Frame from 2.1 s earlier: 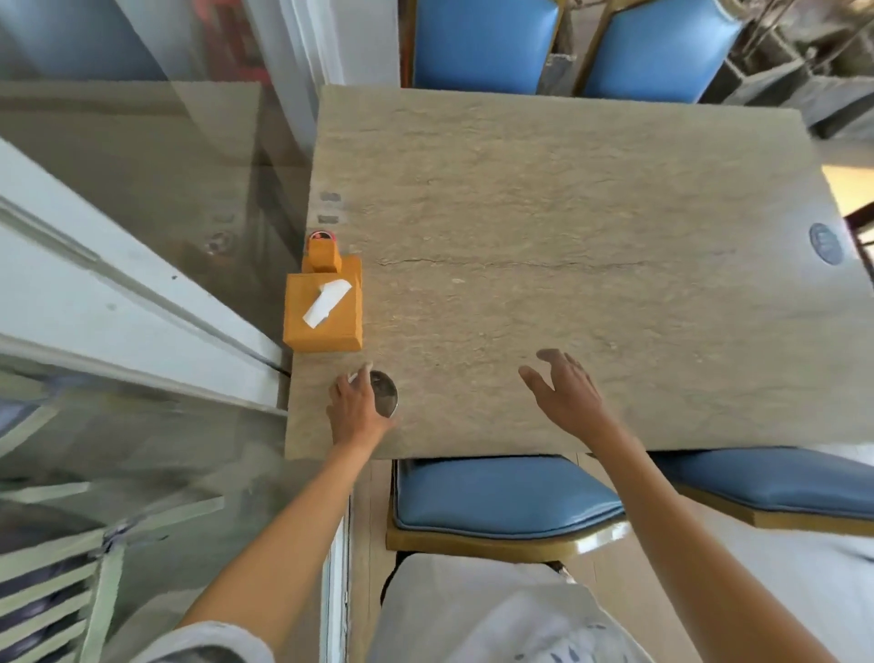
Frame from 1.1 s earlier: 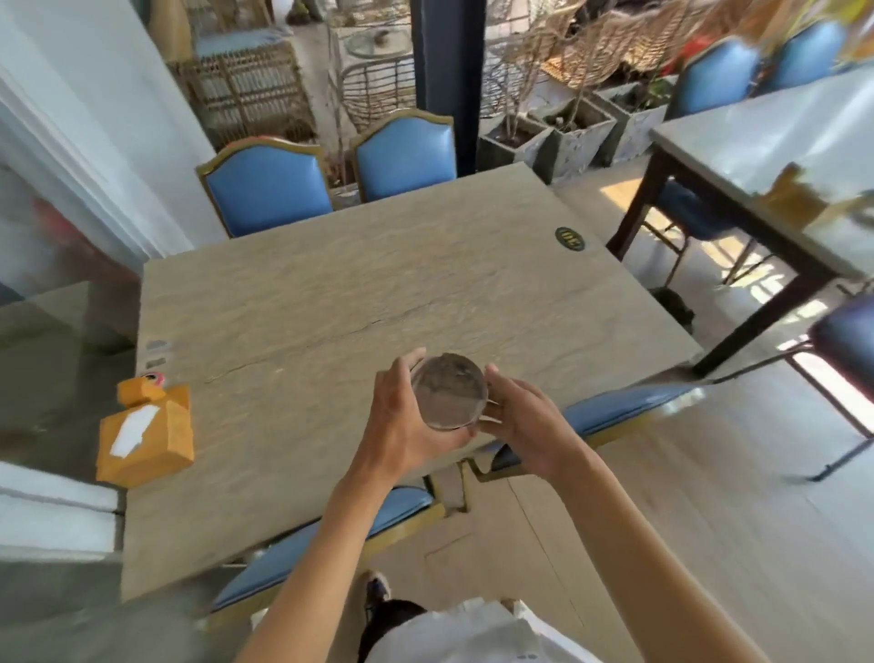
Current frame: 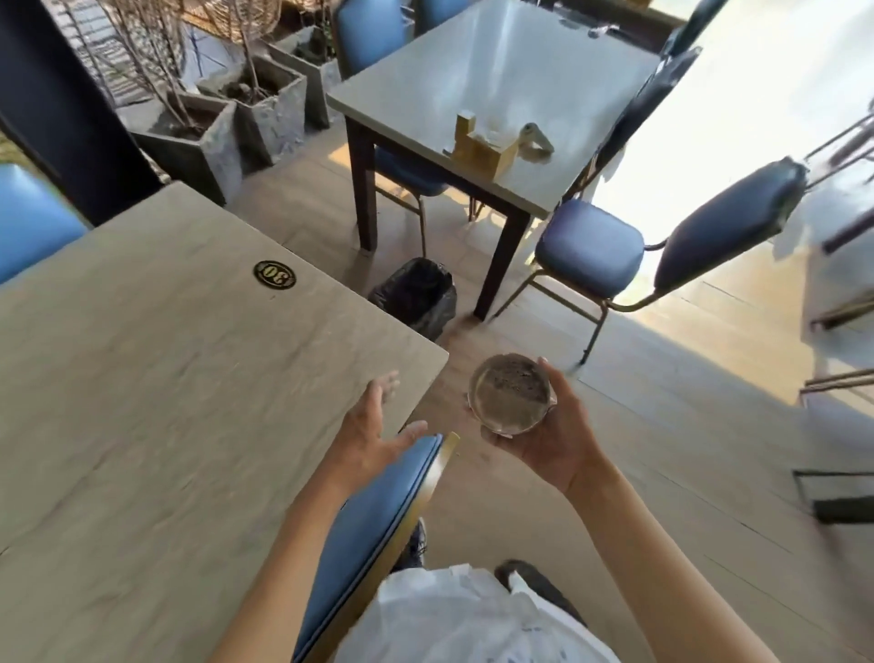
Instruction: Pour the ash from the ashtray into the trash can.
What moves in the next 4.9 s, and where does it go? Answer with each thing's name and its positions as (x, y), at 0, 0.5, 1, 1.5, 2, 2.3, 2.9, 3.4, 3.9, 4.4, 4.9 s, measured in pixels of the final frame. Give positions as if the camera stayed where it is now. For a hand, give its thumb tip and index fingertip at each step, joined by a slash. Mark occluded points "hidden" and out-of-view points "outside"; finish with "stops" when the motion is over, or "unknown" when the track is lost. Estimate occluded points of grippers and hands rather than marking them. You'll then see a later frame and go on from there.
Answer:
round metal ashtray: (511, 395) (549, 319) (560, 253) (490, 196) (449, 212) (438, 236) (425, 272) (415, 289) (418, 288) (422, 299) (421, 301)
left hand: (427, 426)/(398, 375) (465, 353)/(449, 330) (493, 297)/(473, 295) (431, 253)/(416, 258) (391, 259)/(383, 268) (393, 292)/(392, 293) (398, 318)/(388, 324) (401, 324)/(392, 329) stops
right hand: (531, 361)/(489, 373) (563, 290)/(529, 310) (570, 227)/(544, 250) (492, 177)/(478, 195) (445, 192)/(441, 220) (434, 222)/(432, 240) (419, 262)/(418, 272) (403, 284)/(413, 293) (407, 283)/(418, 287) (411, 299)/(422, 292) (415, 306)/(420, 294)

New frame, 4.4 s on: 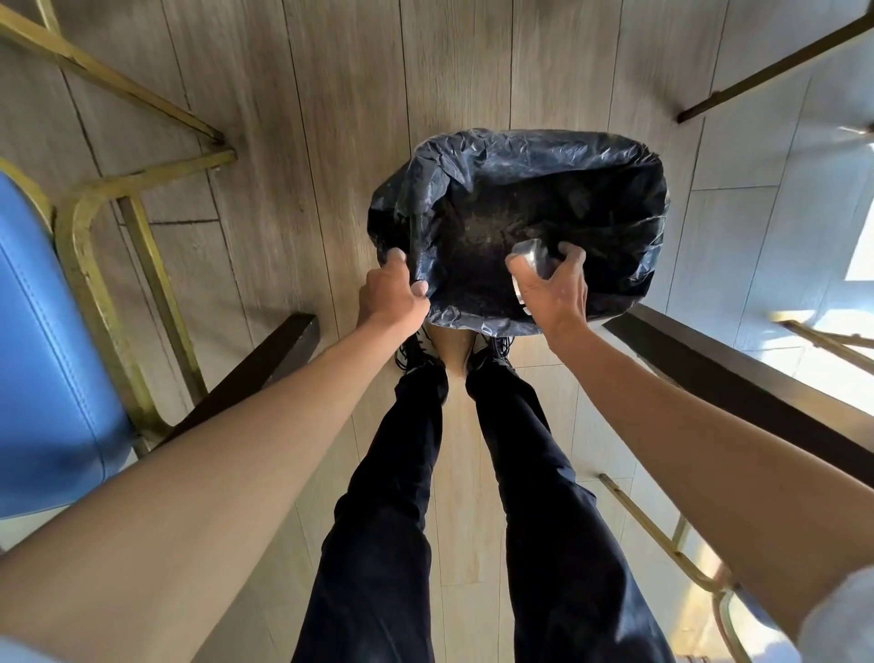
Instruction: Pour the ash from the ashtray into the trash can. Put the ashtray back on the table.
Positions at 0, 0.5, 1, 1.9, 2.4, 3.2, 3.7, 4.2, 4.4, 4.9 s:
round metal ashtray: (530, 271) (523, 272) (525, 260) (514, 294) (528, 266) (561, 286) outside hidden hidden hidden
left hand: (417, 280)/(401, 262) (419, 282)/(402, 264) (420, 279)/(404, 263) (421, 281)/(405, 267) (422, 282)/(406, 267) (417, 307)/(401, 299) (470, 561)/(447, 492) unknown
right hand: (508, 255)/(556, 248) (494, 276)/(545, 250) (509, 245)/(528, 246) (492, 306)/(495, 288) (512, 256)/(514, 259) (578, 254)/(557, 265) outside unknown

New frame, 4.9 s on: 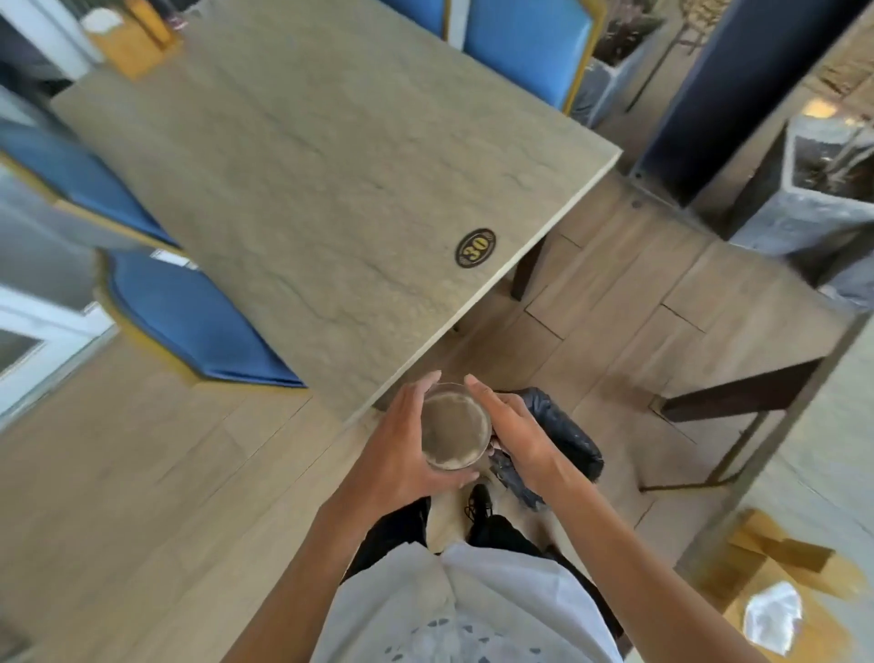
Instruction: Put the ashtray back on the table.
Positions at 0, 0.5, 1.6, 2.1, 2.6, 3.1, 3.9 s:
round metal ashtray: (453, 428) (269, 442) (65, 233) (171, 184) (226, 148) (278, 124) (311, 101)
left hand: (485, 477)/(444, 372) (304, 479)/(254, 401) (81, 264)/(67, 199) (171, 208)/(180, 165) (221, 167)/(233, 131) (275, 143)/(281, 108) (311, 120)/(311, 83)
right hand: (467, 373)/(453, 419) (327, 393)/(321, 405) (240, 255)/(260, 248) (271, 219)/(303, 203) (302, 177)/(330, 169) (309, 175)/(336, 168) (307, 170)/(333, 166)

